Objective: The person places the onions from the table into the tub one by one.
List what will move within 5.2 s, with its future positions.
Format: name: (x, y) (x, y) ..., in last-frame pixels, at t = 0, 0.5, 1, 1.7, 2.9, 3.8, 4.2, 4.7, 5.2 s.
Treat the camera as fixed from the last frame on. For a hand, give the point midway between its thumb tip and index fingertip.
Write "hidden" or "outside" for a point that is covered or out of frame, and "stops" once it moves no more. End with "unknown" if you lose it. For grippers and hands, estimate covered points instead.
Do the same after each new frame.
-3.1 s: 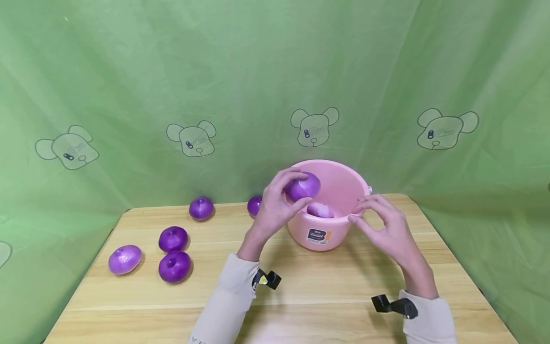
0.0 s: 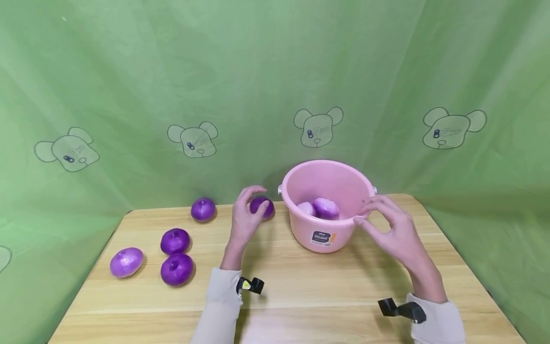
left hand: (281, 196) (279, 197) (279, 200) (279, 203) (283, 209) (281, 210) (279, 208) (277, 207) (275, 205)

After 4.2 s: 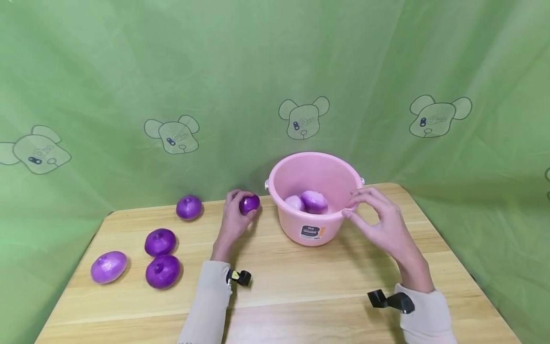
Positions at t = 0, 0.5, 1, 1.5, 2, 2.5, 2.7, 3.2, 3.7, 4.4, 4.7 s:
dark purple onion: (247, 204) (245, 202) (243, 200) (241, 198) (240, 196) (240, 194) (241, 193) (241, 191) (240, 188) stops
left hand: (268, 203) (265, 202) (263, 201) (261, 198) (260, 196) (261, 195) (261, 195) (261, 193) (261, 191) stops

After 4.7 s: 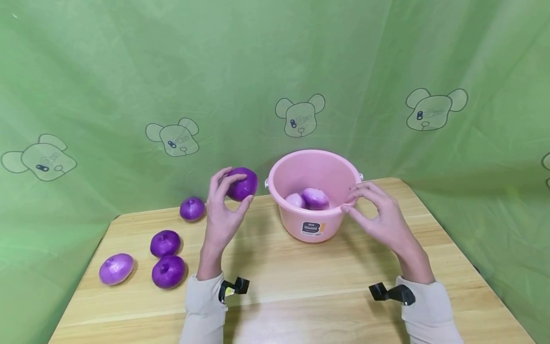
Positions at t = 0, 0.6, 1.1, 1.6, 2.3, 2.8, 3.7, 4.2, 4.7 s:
dark purple onion: (242, 183) (245, 183) (249, 183) (258, 185) (263, 185) (269, 186) (276, 183) (283, 179) (295, 178)
left hand: (262, 187) (265, 186) (269, 188) (277, 189) (282, 190) (290, 190) (297, 187) (302, 183) (313, 182)

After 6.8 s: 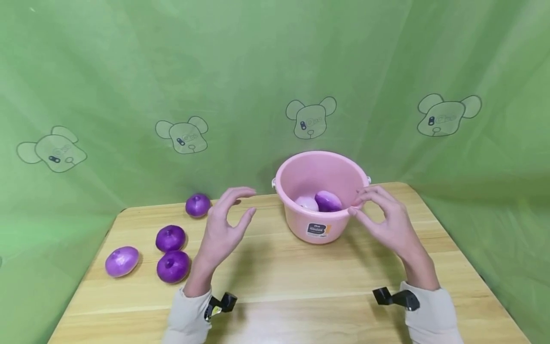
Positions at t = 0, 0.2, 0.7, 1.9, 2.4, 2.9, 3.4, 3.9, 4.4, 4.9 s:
left hand: (269, 200) (262, 201) (238, 198) (184, 196) (164, 200) (152, 207) (140, 217) (139, 225) (137, 238) (137, 243)

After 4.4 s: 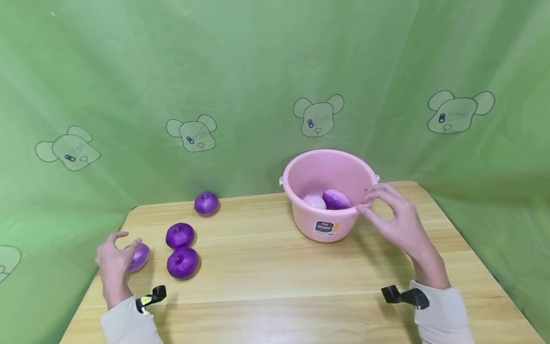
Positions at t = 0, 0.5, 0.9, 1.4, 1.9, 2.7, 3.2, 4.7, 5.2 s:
light purple onion: (134, 256) (134, 256) (134, 256) (136, 255) (138, 253) (135, 246) (133, 242) (137, 231) (144, 227)
left hand: (148, 234) (149, 239) (152, 239) (158, 241) (160, 243) (157, 239) (155, 235) (157, 225) (166, 220)

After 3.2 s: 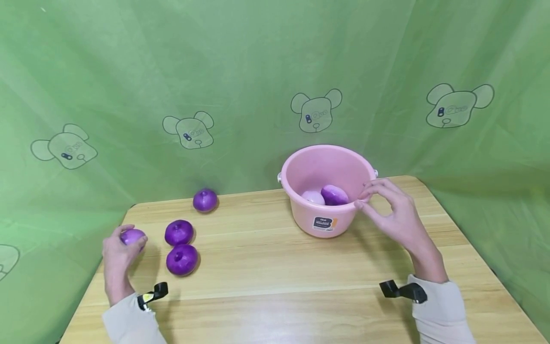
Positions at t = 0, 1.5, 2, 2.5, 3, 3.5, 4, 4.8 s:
light purple onion: (132, 240) (135, 229) (142, 225) (153, 220) (162, 219) (169, 217) (176, 215) (187, 213)
left hand: (154, 233) (156, 223) (165, 218) (175, 214) (185, 212) (191, 211) (197, 210) (209, 207)

